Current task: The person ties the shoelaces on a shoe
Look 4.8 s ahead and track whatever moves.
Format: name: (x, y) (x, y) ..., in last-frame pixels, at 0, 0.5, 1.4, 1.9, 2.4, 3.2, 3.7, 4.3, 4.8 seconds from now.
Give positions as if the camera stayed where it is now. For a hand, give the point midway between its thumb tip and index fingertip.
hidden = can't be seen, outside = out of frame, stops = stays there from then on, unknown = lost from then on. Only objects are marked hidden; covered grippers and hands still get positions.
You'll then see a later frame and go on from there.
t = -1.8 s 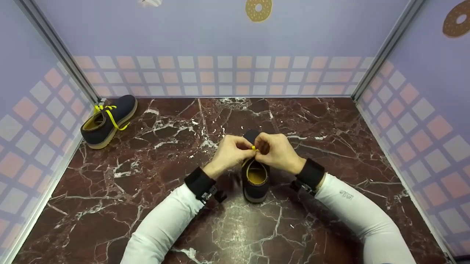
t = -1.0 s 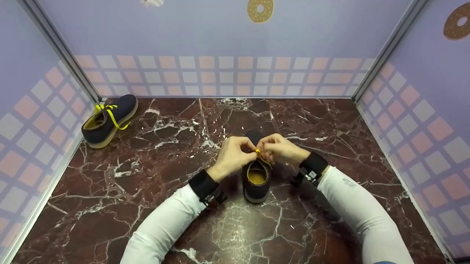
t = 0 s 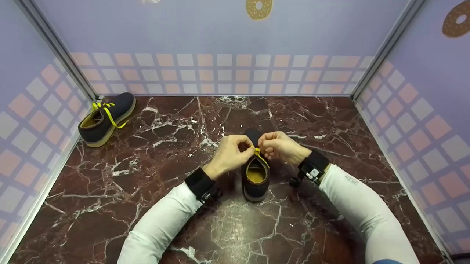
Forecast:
dark shoe with yellow laces: (255, 165) (255, 164) (256, 163) (256, 163) (257, 161) (265, 145) (265, 136) stops
left hand: (250, 147) (243, 147) (241, 144) (249, 145) (249, 142) (254, 126) (256, 119) (239, 115) (192, 106)
right hand: (258, 143) (262, 144) (265, 146) (266, 147) (263, 145) (273, 129) (269, 122) (276, 121) (276, 121)

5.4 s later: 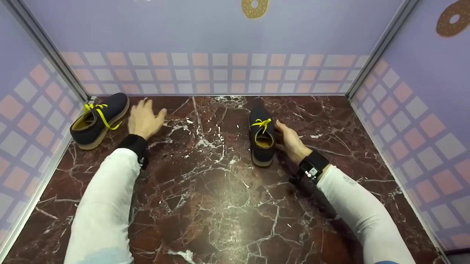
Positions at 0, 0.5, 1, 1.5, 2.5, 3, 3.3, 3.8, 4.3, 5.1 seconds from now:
dark shoe with yellow laces: (99, 121) (100, 119) (100, 116) (101, 118) (117, 121) (133, 123) (144, 123) (171, 124) (188, 128) (215, 134)
left hand: (155, 102) (110, 105) (93, 116) (95, 118) (111, 117) (132, 120) (144, 118) (171, 122) (188, 125) (215, 132)

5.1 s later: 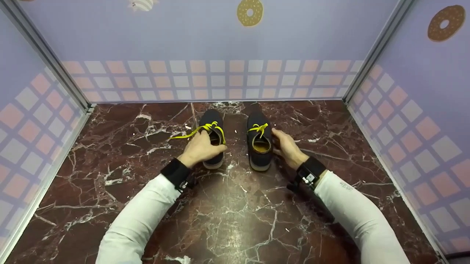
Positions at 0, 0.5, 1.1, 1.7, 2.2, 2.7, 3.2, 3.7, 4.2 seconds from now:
dark shoe with yellow laces: (212, 139) (218, 141) (222, 144) (227, 149) stops
left hand: (212, 137) (218, 139) (224, 144) (231, 156) (218, 137) (219, 136) (218, 132) (221, 127) (221, 127)
right hand: (266, 128) (267, 128) (267, 128) (269, 125) (241, 137) (235, 135) (231, 130) (228, 123) (228, 124)

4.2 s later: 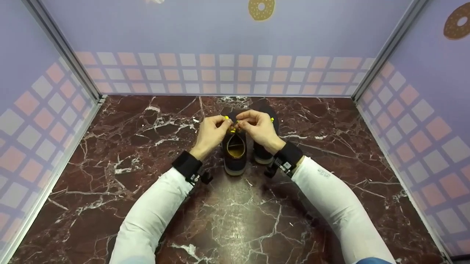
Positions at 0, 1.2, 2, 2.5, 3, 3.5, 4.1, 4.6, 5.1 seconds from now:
dark shoe with yellow laces: (235, 144) (234, 158) stops
left hand: (228, 121) (236, 134) (234, 127) (233, 124) (234, 125) (233, 124) (228, 113) (215, 108) (204, 112)
right hand: (236, 118) (235, 121) (238, 123) (236, 136) (228, 133) (230, 133) (237, 111) (246, 107) (255, 113)

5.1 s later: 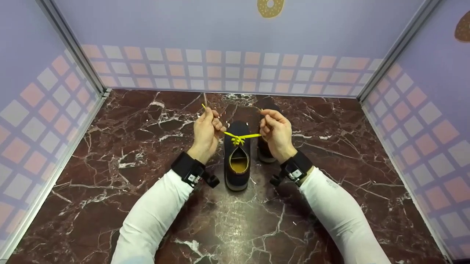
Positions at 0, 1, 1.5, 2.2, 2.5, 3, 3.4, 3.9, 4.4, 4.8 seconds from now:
left hand: (209, 108) (204, 120) (225, 135) (229, 149) (229, 148) (237, 137) (238, 135) stops
right hand: (262, 111) (268, 139) (255, 144) (252, 150) (254, 146) (251, 146) (250, 145) (251, 140) (247, 124) (235, 113)

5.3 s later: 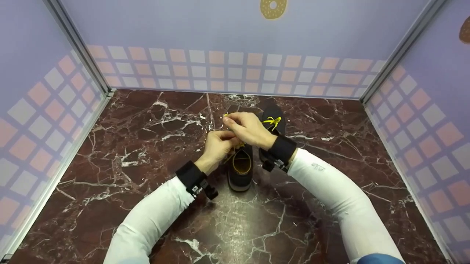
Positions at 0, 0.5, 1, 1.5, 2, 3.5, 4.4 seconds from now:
left hand: (240, 135) (236, 140) (240, 135) (240, 134) (228, 137) (245, 145) (254, 156)
right hand: (223, 119) (215, 123) (229, 126) (240, 135) stops

